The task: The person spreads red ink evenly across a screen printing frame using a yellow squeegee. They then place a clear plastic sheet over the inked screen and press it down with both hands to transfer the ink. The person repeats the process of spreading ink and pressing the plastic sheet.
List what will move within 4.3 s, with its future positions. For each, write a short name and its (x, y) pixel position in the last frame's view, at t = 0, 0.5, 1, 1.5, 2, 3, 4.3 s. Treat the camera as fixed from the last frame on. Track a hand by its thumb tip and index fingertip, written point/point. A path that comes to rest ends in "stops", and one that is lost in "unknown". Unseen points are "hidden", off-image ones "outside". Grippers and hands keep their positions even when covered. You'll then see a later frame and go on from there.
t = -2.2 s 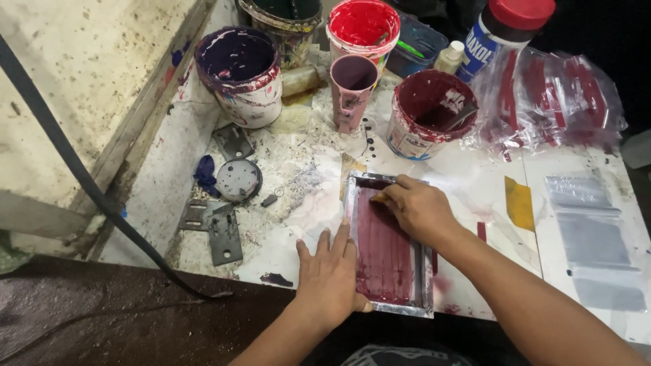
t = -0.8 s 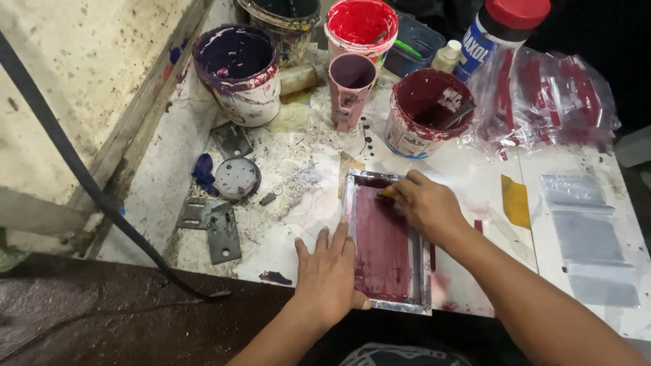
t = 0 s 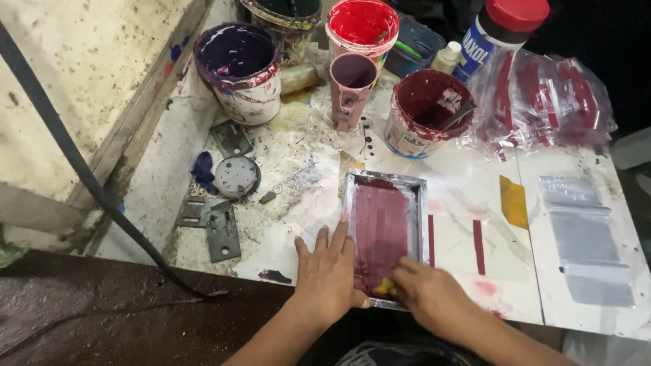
yellow squeegee: (384, 289) (370, 186) (381, 286) (379, 190) (379, 296) (268, 249) (268, 249)
clear plastic sheet with red stripes: (439, 243) (439, 243) (439, 243) (439, 243) (439, 243) (439, 243) (572, 218)
left hand: (368, 305)/(349, 243) (370, 307)/(349, 241) (368, 304)/(349, 242) (370, 305)/(350, 244) (367, 303)/(349, 243) (350, 244)/(331, 223) (349, 232)/(342, 243)
right hand: (393, 286)/(399, 289) (374, 188)/(378, 185) (396, 291)/(394, 289) (384, 192)/(389, 192) (390, 301)/(391, 299) (526, 283)/(526, 267) (525, 279)/(524, 270)

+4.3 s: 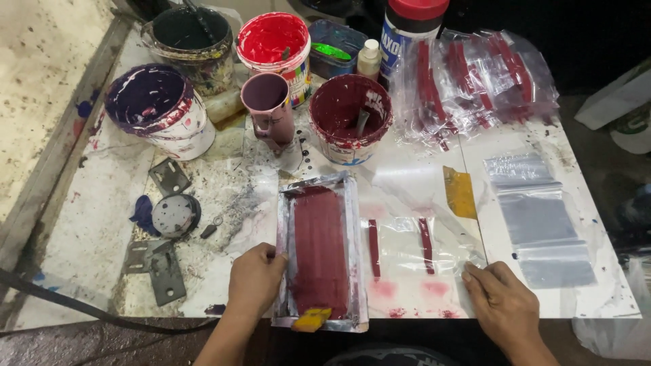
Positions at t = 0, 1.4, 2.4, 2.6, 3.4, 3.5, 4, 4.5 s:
metal screen printing frame: (319, 252) (221, 224) stops
clear plastic sheet with red stripes: (384, 247) (374, 249) (372, 251) stops
left hand: (283, 254)/(279, 266) (169, 222)/(170, 228) (304, 262)/(296, 269) (301, 261)/(285, 248) (288, 261)/(281, 261) (288, 261)/(281, 264) (290, 260)/(284, 263) (293, 261)/(294, 272)
right hand: (468, 274)/(467, 264) (475, 272)/(476, 257) (477, 265)/(486, 246) (477, 265)/(486, 245) (469, 264)/(473, 247) (472, 264)/(473, 247) (469, 262)/(470, 259) (476, 262)/(476, 264)

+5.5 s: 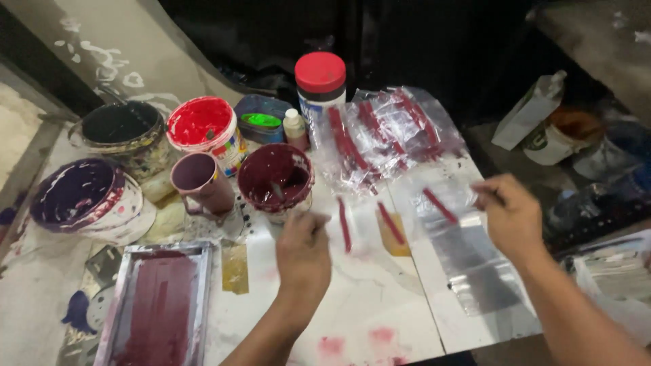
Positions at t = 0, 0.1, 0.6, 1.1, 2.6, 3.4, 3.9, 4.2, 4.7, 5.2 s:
clear plastic sheet with red stripes: (392, 223) (398, 182) (383, 129) (380, 135) stops
blank clear plastic sheet: hidden hidden hidden (466, 241) (461, 270) (460, 251) (344, 305) (317, 311) (315, 307) (307, 301)
left hand: (320, 230)/(328, 224) (329, 193)/(335, 182) (363, 169)/(338, 141) (374, 212)/(347, 180) (426, 251)/(456, 274) (426, 216)/(415, 214) (306, 269)/(296, 263) (241, 297)/(232, 291) (241, 279)/(226, 268) (235, 303)/(226, 299)
right hand: (486, 198)/(474, 188) (492, 158)/(483, 150) (453, 122)/(447, 106) (474, 214)/(471, 190) (494, 252)/(493, 256) (477, 323)/(492, 295) (376, 326)/(380, 324) (384, 332)/(373, 319) outside (370, 305)/(376, 294)

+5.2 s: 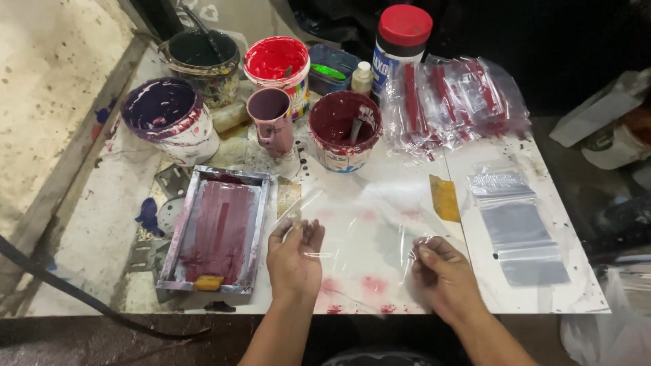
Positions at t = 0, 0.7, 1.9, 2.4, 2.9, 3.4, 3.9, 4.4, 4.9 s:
left hand: (300, 224)/(290, 221) (294, 244)/(293, 245) (288, 246)/(284, 241) (290, 247)/(285, 243) (291, 247)/(286, 243) (288, 248)/(285, 244) (288, 252)/(286, 250) (314, 255)/(306, 231) (312, 259)/(303, 236)
right hand: (419, 254)/(427, 245) (438, 248)/(443, 224) (452, 231)/(462, 211) (454, 232)/(463, 213) (462, 232)/(467, 216) (419, 260)/(425, 231) (424, 263)/(433, 234) stops

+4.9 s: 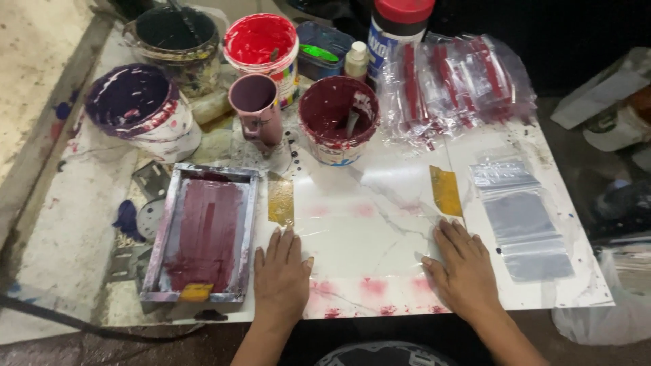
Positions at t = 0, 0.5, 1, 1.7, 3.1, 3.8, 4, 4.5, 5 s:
left hand: (308, 262)/(297, 237) (307, 265)/(297, 239) (310, 258)/(285, 234) (328, 268)/(303, 234) (317, 264)/(302, 237) stops
right hand: (426, 262)/(437, 230) (429, 260)/(442, 230) (430, 261)/(442, 233) (428, 260)/(443, 231) (437, 254)/(444, 229) (434, 264)/(439, 234) (415, 273)/(419, 243) (432, 266)/(437, 238) (432, 263)/(441, 234)

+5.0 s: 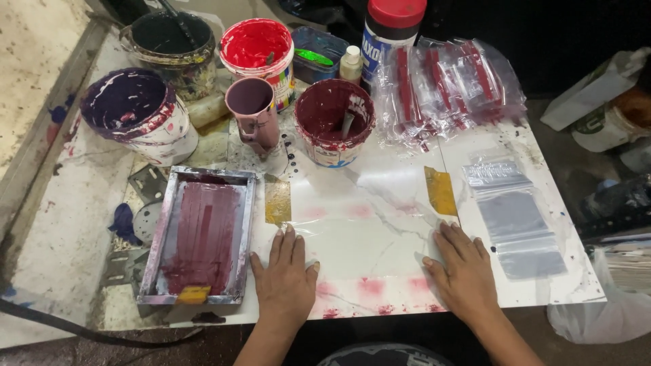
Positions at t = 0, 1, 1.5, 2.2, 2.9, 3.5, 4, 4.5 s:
right hand: (428, 262)/(437, 234) (429, 263)/(437, 235) (428, 263)/(437, 235) (428, 262)/(437, 234) (429, 262)/(437, 235) (429, 262)/(437, 235) (432, 260)/(442, 233) (402, 271)/(406, 238)

